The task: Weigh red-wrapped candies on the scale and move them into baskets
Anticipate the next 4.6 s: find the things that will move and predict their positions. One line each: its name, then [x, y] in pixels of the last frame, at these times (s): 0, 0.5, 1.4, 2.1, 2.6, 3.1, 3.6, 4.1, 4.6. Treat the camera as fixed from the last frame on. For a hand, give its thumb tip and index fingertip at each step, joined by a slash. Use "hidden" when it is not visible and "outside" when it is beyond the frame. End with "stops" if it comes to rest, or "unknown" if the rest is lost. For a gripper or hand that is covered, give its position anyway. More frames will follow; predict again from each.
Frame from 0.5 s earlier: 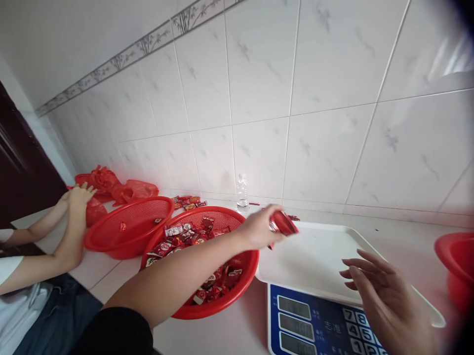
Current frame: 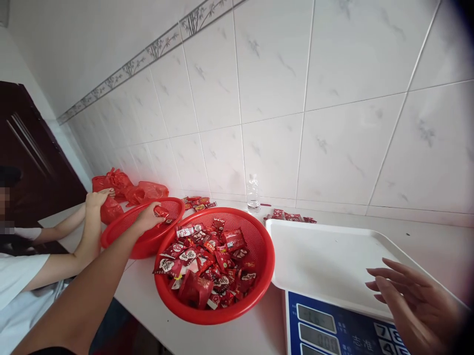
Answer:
small dark red candy: hidden hidden hidden [271, 238] [302, 270] [302, 270] [345, 271] [338, 273] [328, 275]
flat maroon candy packet: hidden hidden hidden [273, 218] [347, 254] stops
red candy with yellow lettering: hidden hidden hidden [280, 227] [369, 288] [369, 288] [369, 288] [385, 281] [365, 274]
red packet with white label: hidden hidden hidden hidden [242, 240] [276, 216] [298, 227] [329, 242] [329, 242]
left hand: [167, 218]/[162, 205] [190, 206]/[188, 205] [247, 288]/[256, 277] [278, 225]/[280, 215] [238, 242]/[240, 233] [261, 214]/[260, 205] [363, 285]/[339, 241] [397, 296]/[383, 270] [329, 255]/[327, 239]

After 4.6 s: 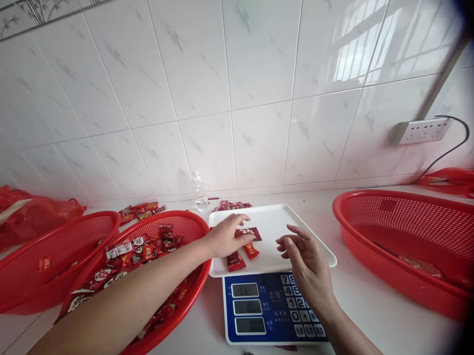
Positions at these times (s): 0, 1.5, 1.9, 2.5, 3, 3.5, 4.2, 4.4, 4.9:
red candy with yellow lettering: [250, 249] [250, 249] [250, 249] [250, 249] [250, 249] [250, 249] [241, 261] stops
red packet with white label: [227, 232] [227, 232] [227, 232] [246, 241] hidden hidden hidden hidden hidden
left hand: [250, 236]/[249, 223] [192, 248]/[191, 249] [216, 228]/[216, 225] [257, 254]/[245, 228] [264, 232]/[255, 219] [259, 246]/[256, 224] [258, 248]/[250, 217] [247, 267]/[249, 224] [230, 261]/[242, 229]
right hand: [287, 240]/[285, 228] [279, 244]/[277, 231] [279, 243]/[277, 231] [278, 244]/[274, 232] [275, 245]/[271, 234] [275, 246]/[271, 234] [263, 250]/[261, 236] [263, 252]/[257, 240] [264, 252]/[257, 242]

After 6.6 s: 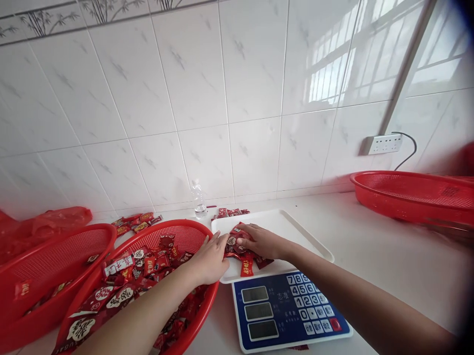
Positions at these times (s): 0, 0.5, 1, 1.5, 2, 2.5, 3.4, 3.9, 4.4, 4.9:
flat maroon candy packet: hidden hidden hidden hidden [261, 254] [261, 254] [250, 259] [271, 234] hidden hidden
bunch of red-wrapped candies: [241, 247] [237, 246] [236, 246] [235, 242] [239, 223] [325, 203] hidden hidden hidden hidden
left hand: [226, 259]/[228, 233] [225, 259]/[231, 228] [228, 257]/[231, 228] [223, 259]/[231, 227] [223, 261]/[224, 223] [224, 260]/[229, 231] [222, 260]/[225, 226] [222, 258]/[224, 225] [225, 253]/[223, 224] [190, 257]/[188, 238]
right hand: [236, 241]/[235, 227] [229, 263]/[220, 241] [228, 259]/[223, 239] [230, 252]/[226, 237] [237, 223]/[235, 226] [314, 196]/[314, 203] [237, 259]/[226, 236] [258, 231]/[266, 241] [354, 223]/[375, 242] [269, 255]/[263, 248]

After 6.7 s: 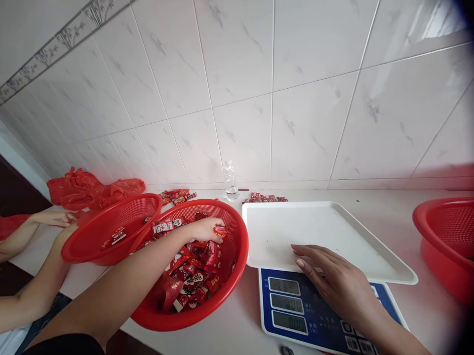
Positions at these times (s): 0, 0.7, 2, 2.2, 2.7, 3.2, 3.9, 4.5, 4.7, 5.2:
cluster of small red candies: [219, 232] hidden [264, 225] stops
red packet with gold print: hidden hidden [283, 235] [294, 239] stops
pinkish red candy packet: hidden hidden hidden hidden hidden hidden [263, 239] [280, 251] stops
left hand: [222, 244]/[225, 234] [216, 255]/[217, 243] [271, 226]/[271, 212] [271, 231]/[273, 220] [229, 224]/[231, 220] [223, 266]/[231, 260] [263, 229]/[261, 229] [232, 233]/[233, 233] [219, 272]/[223, 257] [225, 269]/[236, 264]

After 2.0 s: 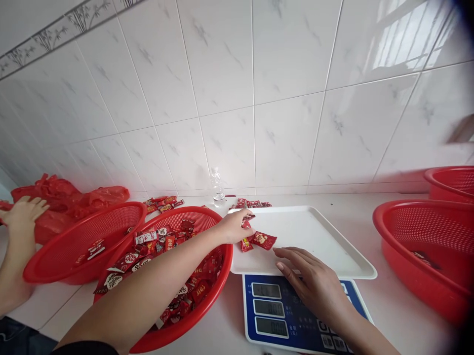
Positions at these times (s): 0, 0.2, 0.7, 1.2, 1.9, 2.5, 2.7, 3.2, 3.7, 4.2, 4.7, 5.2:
red packet with gold print: [263, 240] [272, 243] [272, 243] [272, 243] [272, 243] [272, 243] [272, 243] [272, 243] [272, 243] [272, 243] [272, 243] [277, 241]
pinkish red candy packet: hidden hidden hidden hidden [246, 245] [262, 256] stops
red and white wrapped candy: hidden hidden hidden hidden hidden hidden hidden hidden [217, 256] [227, 223] [256, 245] [256, 245]
left hand: [254, 232]/[254, 217] [254, 236]/[256, 225] [214, 231]/[216, 227] [208, 275]/[217, 268] [245, 235]/[244, 235] [217, 239]/[218, 240] [204, 282]/[209, 265] [210, 278]/[222, 272] [222, 271]/[226, 260] [226, 229]/[230, 221] [246, 228]/[254, 221] [281, 269]/[270, 231]
right hand: [281, 261]/[274, 253] [281, 261]/[273, 251] [279, 263]/[274, 261] [279, 264]/[273, 259] [280, 261]/[273, 258] [278, 265]/[274, 262] [278, 266]/[275, 262] [278, 265]/[274, 262] [278, 265]/[273, 261] [279, 264]/[273, 261] [278, 268]/[270, 264] [282, 259]/[272, 256]

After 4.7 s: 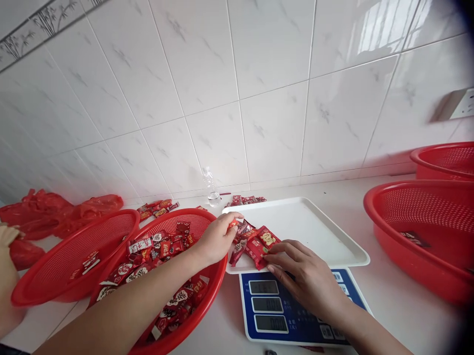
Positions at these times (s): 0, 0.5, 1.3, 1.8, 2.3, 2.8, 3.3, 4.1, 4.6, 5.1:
cluster of small red candies: [244, 230] hidden hidden hidden [260, 224] [244, 228] [243, 223] [240, 227] stops
red packet with gold print: [267, 239] [269, 238] [275, 228] [279, 235] [275, 232] stops
pinkish red candy packet: [256, 250] [259, 251] [264, 239] [267, 246] [261, 238] stops
red and white wrapped candy: [238, 252] [238, 252] [238, 252] [238, 252] [238, 252] [241, 242] [241, 240] [237, 240] stops
left hand: [238, 227]/[246, 219] [276, 266]/[264, 228] [272, 225]/[262, 213] [277, 237]/[274, 223] [260, 216]/[259, 206] [241, 247]/[248, 216] [245, 235]/[243, 208] [188, 252]/[186, 232] [194, 255]/[193, 237] [194, 255]/[195, 238]
right hand: [272, 265]/[265, 262] [275, 256]/[266, 253] [279, 254]/[270, 248] [284, 249]/[280, 240] [282, 251]/[276, 240] [280, 252]/[274, 238] [285, 247]/[287, 219] [295, 250]/[329, 222] [291, 250]/[304, 222] [292, 257]/[295, 228]

